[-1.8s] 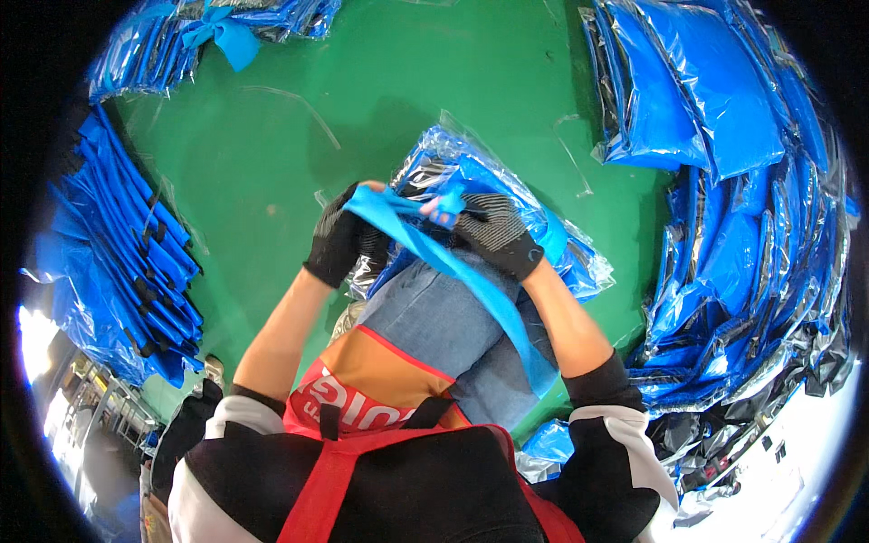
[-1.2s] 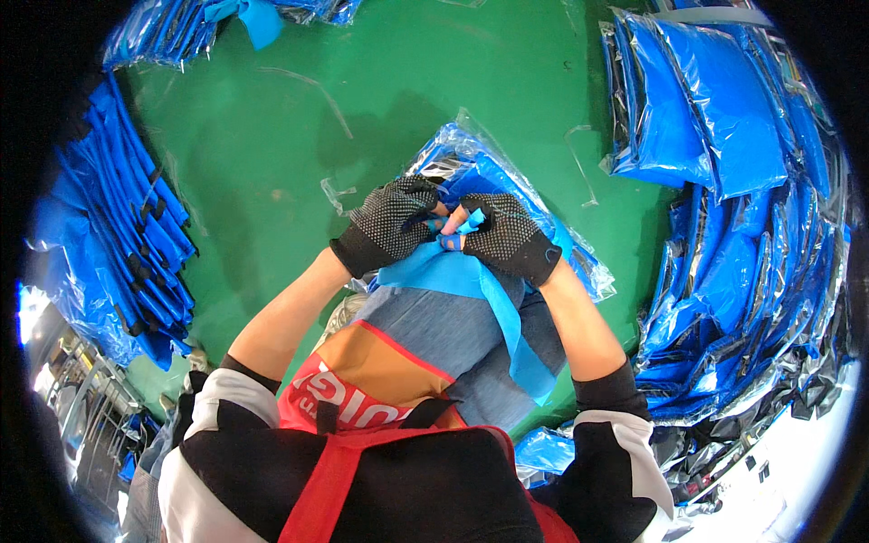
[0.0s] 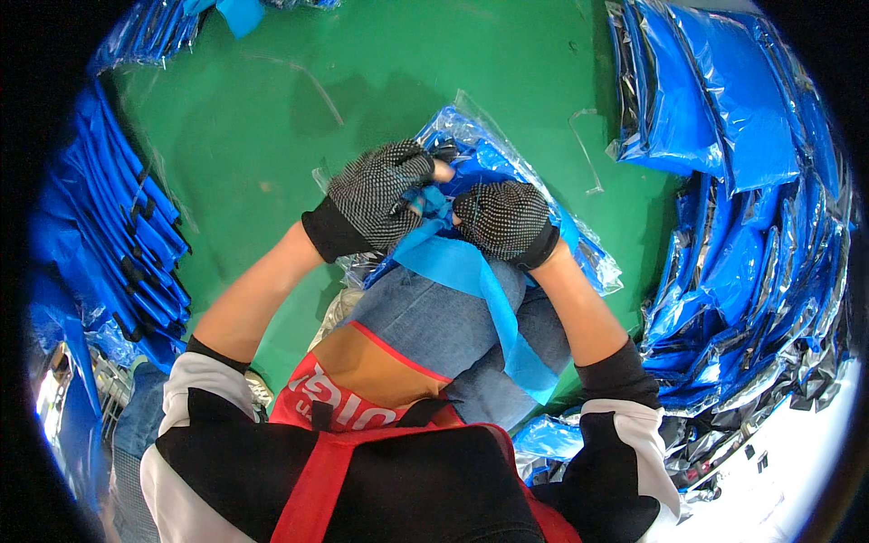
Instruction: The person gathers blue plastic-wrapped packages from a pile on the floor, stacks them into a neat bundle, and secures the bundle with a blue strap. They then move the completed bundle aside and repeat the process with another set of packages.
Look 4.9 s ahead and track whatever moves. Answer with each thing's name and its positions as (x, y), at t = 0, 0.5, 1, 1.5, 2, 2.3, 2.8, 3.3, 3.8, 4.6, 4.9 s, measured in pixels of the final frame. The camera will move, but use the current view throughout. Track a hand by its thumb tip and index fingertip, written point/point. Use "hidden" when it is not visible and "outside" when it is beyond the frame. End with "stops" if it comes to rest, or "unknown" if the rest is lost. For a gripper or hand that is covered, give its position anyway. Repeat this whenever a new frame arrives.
strapped bundle of blue packages: (492, 174) (492, 174) (492, 174) (492, 174) (492, 174) (492, 174) (492, 174) (510, 262) (492, 246) (485, 236) (490, 242)
long blue fabric strap: (464, 269) (465, 271) (463, 272) (461, 280) (452, 302) (492, 340) (484, 313) (486, 280) (434, 313) (434, 313) (433, 302)
black-handled scissors: hidden hidden hidden hidden hidden hidden hidden (532, 408) (503, 380) (555, 366) (579, 373)
left hand: (424, 208)/(438, 178) (402, 216)/(419, 198) (391, 205)/(407, 194) (406, 200)/(413, 185) (365, 175)/(370, 174) (377, 163)/(361, 174) (371, 154)/(364, 153) (456, 244)/(484, 223) (360, 209)/(389, 169) (493, 127)/(508, 96) (390, 296)/(418, 276)
right hand: (455, 221)/(450, 211) (460, 214)/(429, 197) (477, 232)/(472, 223) (474, 235)/(467, 216) (435, 237)/(431, 232) (432, 241)/(434, 232) (471, 242)/(476, 243) (520, 332)/(521, 321) (498, 379)/(497, 381) (534, 363)/(541, 365) (554, 354)/(567, 351)

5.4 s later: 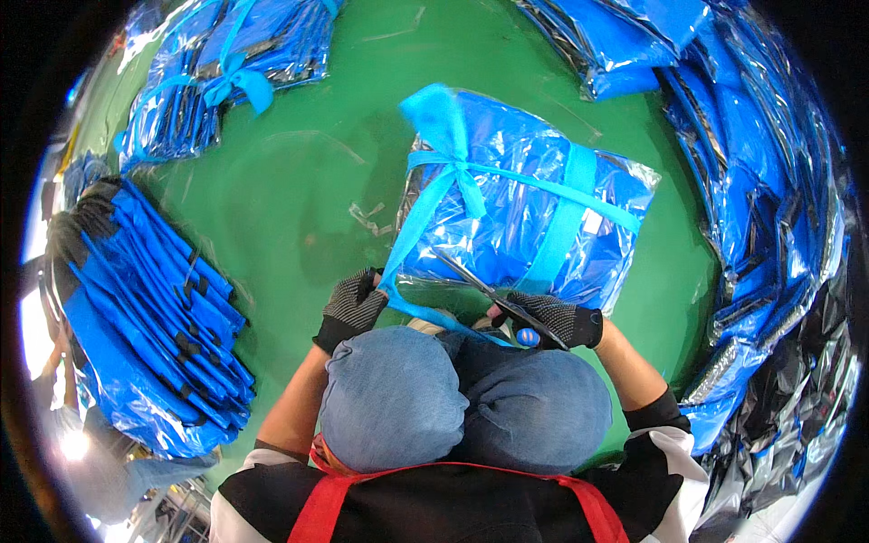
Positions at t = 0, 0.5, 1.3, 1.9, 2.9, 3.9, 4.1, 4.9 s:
strapped bundle of blue packages: (523, 204) (523, 204) (532, 194) (530, 175) (515, 219) (303, 111) (333, 104) hidden
long blue fabric strap: (407, 301) (435, 331) (606, 360) (606, 360) (606, 360) (606, 360) (606, 360) (587, 423)
black-handled scissors: (500, 301) (466, 287) (621, 227) (631, 166) hidden (531, 261) (639, 337) (607, 409)
left hand: (393, 290)/(390, 279) (385, 305)/(391, 292) (528, 213)/(546, 196) (452, 139)/(437, 113) (393, 169)/(412, 176) (328, 152)/(300, 120) (448, 245)/(461, 217) (537, 364)/(549, 357)
right hand: (517, 339)/(492, 307) (488, 308)/(488, 288) (609, 242)/(631, 229) (611, 180)/(628, 193) (610, 258)/(600, 249) (523, 284)/(516, 288) (619, 337)/(614, 338) (601, 416)/(604, 415)

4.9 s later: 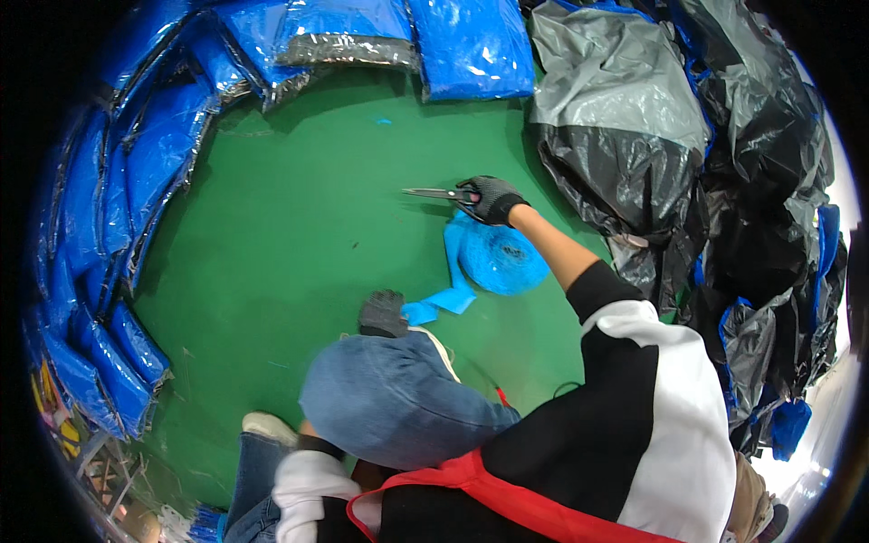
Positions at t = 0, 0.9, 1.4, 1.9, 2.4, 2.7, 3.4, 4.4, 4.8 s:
long blue fabric strap: (441, 301) outside hidden (73, 353) (152, 306) (165, 302) (186, 294) (298, 202) (256, 252)
black-handled scissors: (451, 195) hidden hidden (142, 102) (309, 173) stops
right hand: (463, 201)/(465, 187) (726, 231)/(749, 191) unknown

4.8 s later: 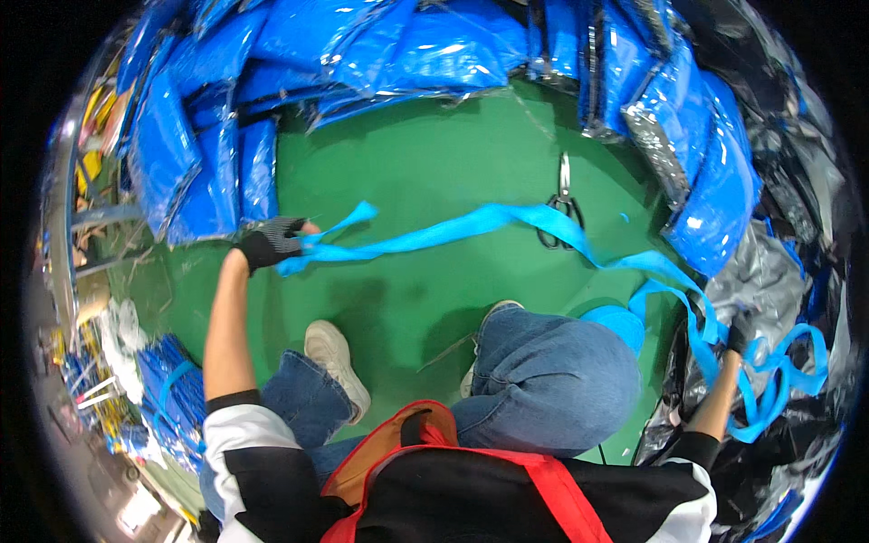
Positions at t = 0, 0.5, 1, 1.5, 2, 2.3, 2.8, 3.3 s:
long blue fabric strap: (475, 221) (343, 283) (356, 264) (483, 222) stops
blue plastic-wrapped package: (210, 190) (210, 190) (210, 190) (221, 213) (390, 252) (395, 254) (403, 253) (403, 253)
left hand: (294, 247)/(299, 234) (172, 317)/(161, 300) (303, 276)/(295, 260) (247, 253)/(248, 251) (370, 328)/(360, 329) (355, 285)/(331, 262) (419, 267)/(404, 236) (345, 247)/(326, 232)
right hand: (732, 311)/(745, 304) (556, 290)/(553, 264) (574, 207)/(570, 182) (448, 219)/(443, 194) (433, 275)/(444, 241) (442, 282)/(468, 228) (419, 261)/(425, 215) (424, 252)/(428, 207)

